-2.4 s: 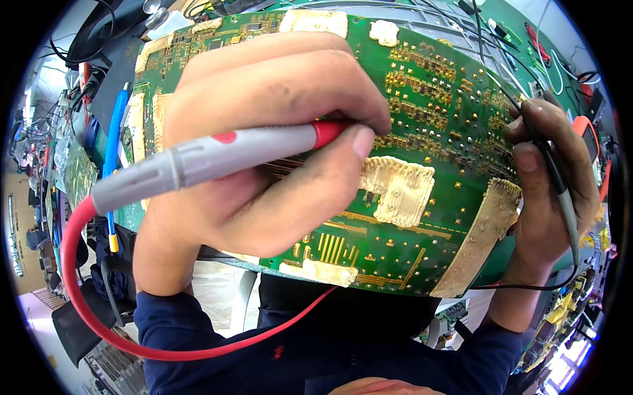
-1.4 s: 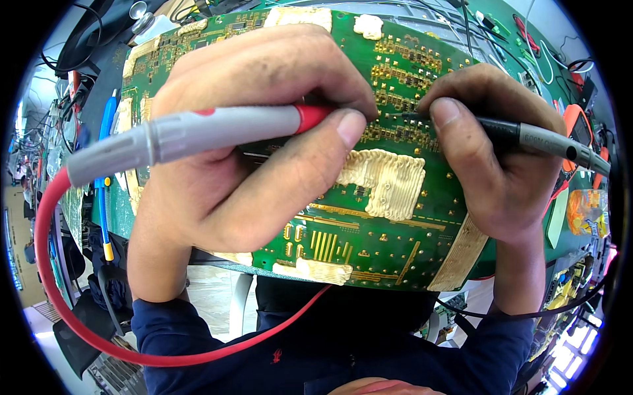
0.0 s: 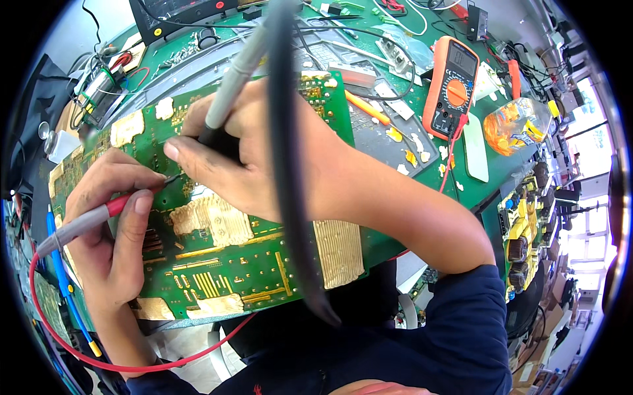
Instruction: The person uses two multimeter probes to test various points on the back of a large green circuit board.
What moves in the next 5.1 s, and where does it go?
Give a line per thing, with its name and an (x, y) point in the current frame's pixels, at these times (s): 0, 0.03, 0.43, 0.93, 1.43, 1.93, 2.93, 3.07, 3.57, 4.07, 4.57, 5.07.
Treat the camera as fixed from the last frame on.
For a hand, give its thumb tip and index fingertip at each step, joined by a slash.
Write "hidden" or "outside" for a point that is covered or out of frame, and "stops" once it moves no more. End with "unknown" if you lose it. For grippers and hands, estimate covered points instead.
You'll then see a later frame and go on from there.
red and gray multimeter probe: (97, 215) (99, 213) (104, 188) (96, 169) (101, 169) (98, 170) (109, 148) (116, 141) (148, 103) (94, 146) (102, 149) (100, 159)
black and gray multimeter probe: (228, 94) (221, 103) (213, 83) (256, 91) (270, 102) (269, 105) (216, 90) (222, 75) (249, 70) (257, 103) (255, 107) (255, 111)
left hand: (147, 193)/(150, 182) (149, 191)/(151, 180) (154, 177)/(155, 170) (155, 167)/(160, 163) (158, 176)/(159, 167) (157, 179)/(158, 163) (158, 150)/(158, 149) (164, 146)/(166, 145) (178, 126)/(177, 129) (124, 147)/(150, 148) (128, 154)/(145, 148) (128, 172)/(148, 156)
right hand: (183, 155)/(207, 158) (183, 153)/(207, 156) (186, 136)/(213, 146) (191, 127)/(211, 145) (204, 128)/(210, 140) (202, 133)/(212, 147) (186, 126)/(209, 136) (192, 119)/(218, 134) (196, 107)/(218, 132) (192, 133)/(202, 151) (193, 139)/(201, 151) (190, 141)/(200, 154)

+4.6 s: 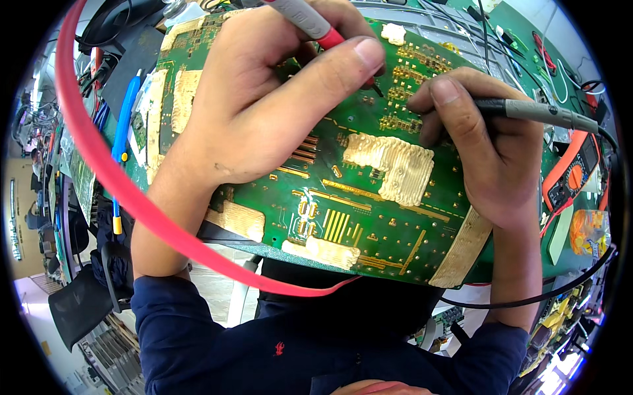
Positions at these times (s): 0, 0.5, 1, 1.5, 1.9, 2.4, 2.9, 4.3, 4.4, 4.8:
red and gray multimeter probe: (311, 22) (314, 28) (317, 30) (288, 41) (328, 14) (346, 6) (349, 2) (326, 65) stops
black and gray multimeter probe: (507, 108) (505, 110) (508, 113) (458, 82) (444, 56) (433, 47) (430, 42) (472, 59) stops
left hand: (362, 48)/(360, 56) (363, 65)/(373, 66) (372, 64)/(376, 68) (362, 73)/(359, 76) (371, 56)/(361, 50) (376, 53)/(368, 49) (382, 51)/(368, 45) (375, 98)/(395, 87) stops
right hand: (437, 86)/(421, 99) (432, 87)/(416, 101) (436, 88)/(419, 102) (411, 92)/(403, 101) (407, 65)/(409, 94) (401, 64)/(398, 81) (401, 63)/(395, 82) (419, 52)/(407, 84) stops

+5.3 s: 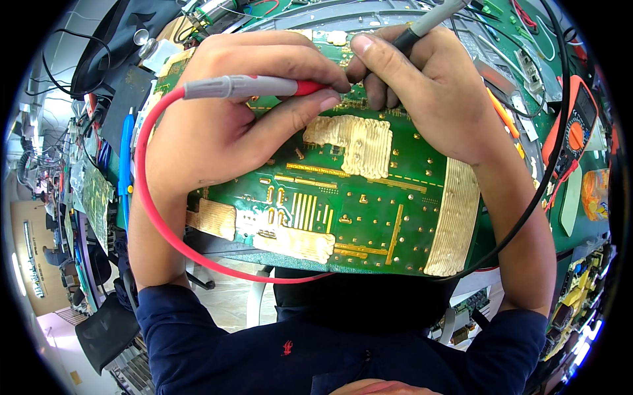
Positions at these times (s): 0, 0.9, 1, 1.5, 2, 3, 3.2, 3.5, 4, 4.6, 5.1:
red and gray multimeter probe: (262, 86) (258, 88) (261, 86) (273, 73) (273, 80) (206, 140) (210, 153) (237, 161) (239, 187) (199, 155) (219, 151)
black and gray multimeter probe: (415, 32) (416, 31) (418, 31) (378, 24) (375, 28) (523, 87) (514, 98) (529, 70) (508, 159) (486, 79) (470, 98)
left hand: (317, 99)/(333, 86) (313, 100)/(330, 87) (314, 99)/(332, 84) (332, 93)/(338, 81) (323, 95)/(338, 85) (288, 106)/(298, 74) (298, 121)/(309, 81) (314, 139)/(331, 98) (314, 147)/(331, 102) (262, 106)/(281, 84) (281, 104)/(297, 85)
right hand: (350, 40)/(358, 77) (347, 42)/(356, 77) (352, 41)/(359, 76) (349, 44)/(361, 69) (344, 49)/(361, 72) (455, 27)/(431, 7) (439, 44)/(416, 21) (460, 21)/(425, 12) (447, 134)/(436, 93) (419, 73)/(402, 43) (408, 80)/(396, 73)

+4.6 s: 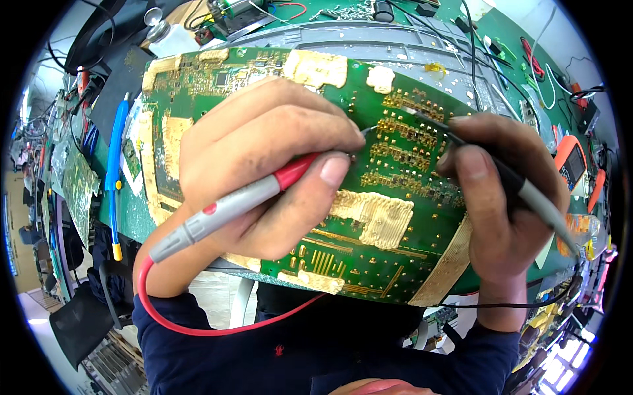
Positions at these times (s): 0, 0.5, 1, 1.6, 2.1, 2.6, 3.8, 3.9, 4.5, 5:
red and gray multimeter probe: (247, 198) (267, 195) (265, 193) (271, 189) (264, 183) (260, 185) (271, 134) (266, 130) (269, 131) (268, 125)
black and gray multimeter probe: (516, 184) (498, 189) (496, 187) (493, 189) (493, 186) (494, 187) (461, 154) (455, 145) (452, 144) (452, 138)
left hand: (329, 161)/(346, 137) (344, 160)/(357, 139) (342, 159)/(356, 139) (344, 159)/(357, 140) (346, 156)/(354, 137) (343, 162)/(354, 138) (353, 136)/(352, 122) (347, 130)/(345, 120) (345, 132)/(346, 121) (346, 130)/(351, 119)
right hand: (467, 160)/(461, 128) (453, 158)/(442, 144) (451, 157)/(441, 143) (446, 152)/(438, 140) (445, 151)/(437, 140) (445, 151)/(437, 140) (427, 139)/(435, 144) (422, 134)/(430, 143) (417, 131)/(420, 132) (417, 128)/(419, 135)

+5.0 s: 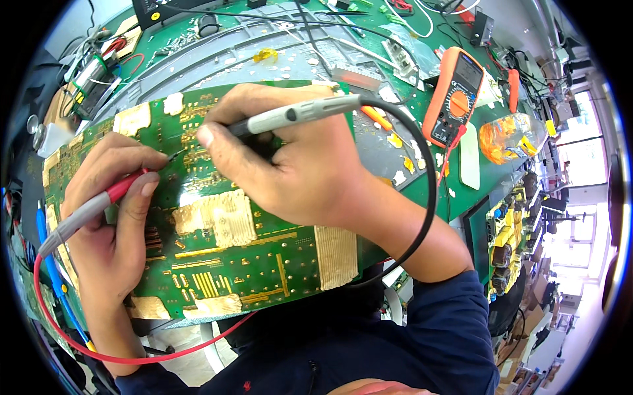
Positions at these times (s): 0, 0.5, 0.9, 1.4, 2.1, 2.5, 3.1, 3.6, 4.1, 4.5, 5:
red and gray multimeter probe: (95, 205) (128, 259) (140, 257) (138, 257) (138, 256) (139, 256) (119, 234) (118, 234) (153, 246) (145, 254) (155, 269)
black and gray multimeter probe: (259, 123) (292, 118) (291, 112) (293, 113) (294, 114) (296, 114) (251, 111) (248, 117) (295, 120) (364, 99) (346, 127)
left hand: (154, 175)/(155, 162) (176, 215)/(173, 180) (177, 203)/(178, 175) (175, 203)/(178, 175) (175, 200)/(180, 172) (176, 201)/(180, 174) (169, 191)/(170, 169) (171, 192)/(170, 169) (186, 202)/(183, 172) (179, 205)/(179, 177) (197, 221)/(195, 180)
right hand: (211, 137)/(224, 139) (221, 132)/(226, 127) (220, 129)/(226, 125) (220, 129)/(226, 125) (222, 132)/(228, 127) (225, 131)/(228, 125) (206, 134)/(245, 150) (206, 133)/(232, 143) (224, 130)/(230, 128) (309, 82)/(288, 93) (283, 125)/(276, 123)

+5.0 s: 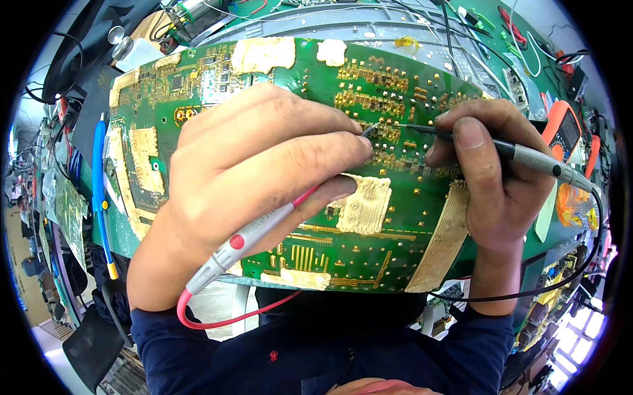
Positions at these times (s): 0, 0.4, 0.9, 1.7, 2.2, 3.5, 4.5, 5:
red and gray multimeter probe: (262, 225) (267, 223) (265, 221) (274, 212) (272, 162) (328, 38) (322, 43) (303, 46)
black and gray multimeter probe: (512, 151) (510, 151) (499, 188) (462, 222) (422, 196) (421, 65) (427, 68) (463, 79)
left hand: (332, 185)/(356, 142) (335, 182)/(359, 140) (331, 179)/(354, 137) (332, 171)/(359, 133) (337, 147)/(355, 119) (360, 83)/(358, 79) (348, 80)/(350, 77) (360, 88)/(359, 80)
right hand: (462, 125)/(446, 118) (459, 125)/(442, 116) (448, 139)/(440, 129) (420, 158)/(424, 146) (393, 149)/(411, 140) (395, 80)/(393, 85) (394, 76)/(392, 84) (413, 78)/(405, 88)

